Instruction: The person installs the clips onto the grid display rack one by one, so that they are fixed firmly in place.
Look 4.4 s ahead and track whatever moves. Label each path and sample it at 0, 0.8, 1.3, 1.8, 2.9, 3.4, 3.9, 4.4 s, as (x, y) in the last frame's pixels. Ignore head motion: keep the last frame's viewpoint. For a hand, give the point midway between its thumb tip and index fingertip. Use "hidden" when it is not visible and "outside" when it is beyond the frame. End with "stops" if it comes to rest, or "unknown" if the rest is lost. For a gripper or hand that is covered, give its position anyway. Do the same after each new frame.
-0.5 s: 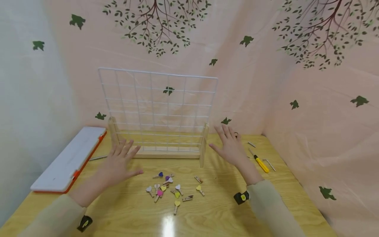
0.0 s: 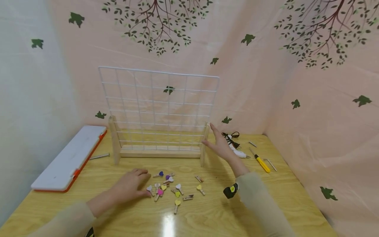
white heart clip: (150, 190) (150, 186) (136, 160) (103, 121) (108, 115) stops
left hand: (152, 184) (153, 186) (138, 159) (100, 120) (105, 113) (140, 147) (164, 171) (163, 177)

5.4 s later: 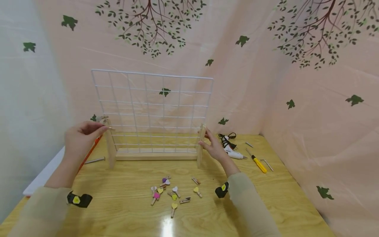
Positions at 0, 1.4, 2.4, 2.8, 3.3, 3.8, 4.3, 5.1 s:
dark blue heart clip: (108, 128) (98, 109) stops
white heart clip: (153, 190) (153, 190) (153, 190) (153, 191) (152, 194) (144, 171) (132, 146) (87, 101)
left hand: (106, 128) (93, 107) (158, 188) (156, 193) (153, 191) (146, 170) (129, 146) (81, 98)

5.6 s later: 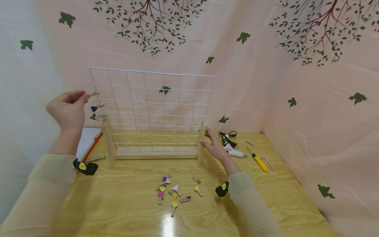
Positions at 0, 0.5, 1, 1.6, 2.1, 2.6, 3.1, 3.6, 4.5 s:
pink heart clip: (160, 196) (160, 196) (160, 196) (161, 196) (160, 197) (153, 183) (122, 139) (89, 100) (89, 80)
left hand: (87, 92) (89, 93) (137, 144) (162, 193) (163, 195) (155, 182) (121, 137) (82, 98) (82, 77)

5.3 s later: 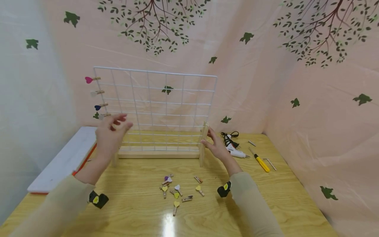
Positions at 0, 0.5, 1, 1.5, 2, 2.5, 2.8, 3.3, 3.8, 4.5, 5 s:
yellow heart clip: (165, 190) (165, 190) (165, 189) (164, 192) (161, 197) (146, 155) (128, 115) (101, 66) stops
left hand: (130, 118) (163, 174) (169, 191) (166, 194) (165, 197) (150, 152) (130, 110) (100, 58) (101, 54) (102, 56) (134, 110)

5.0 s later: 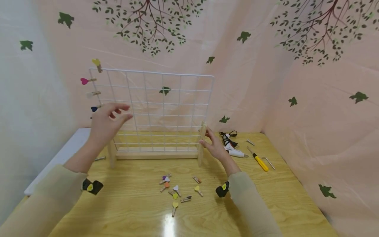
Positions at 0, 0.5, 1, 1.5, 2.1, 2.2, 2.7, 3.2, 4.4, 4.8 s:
purple heart clip: (165, 177) (165, 177) (164, 177) (159, 161) (140, 127) (134, 118) (115, 68) (115, 64) stops
left hand: (131, 111) (160, 164) (165, 177) (162, 162) (143, 124) (137, 114) (114, 60) (114, 56) (130, 90) (152, 144)

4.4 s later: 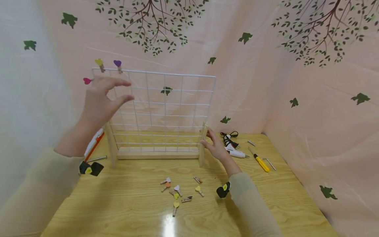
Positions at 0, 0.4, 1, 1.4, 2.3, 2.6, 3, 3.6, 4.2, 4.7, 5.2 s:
white heart clip: (167, 180) (167, 180) (167, 180) (167, 180) (152, 150) (145, 121) (137, 80) (136, 66) stops
left hand: (132, 90) (153, 143) (170, 177) (170, 180) (157, 149) (147, 119) (137, 76) (136, 57) (138, 61) (142, 72) (165, 145)

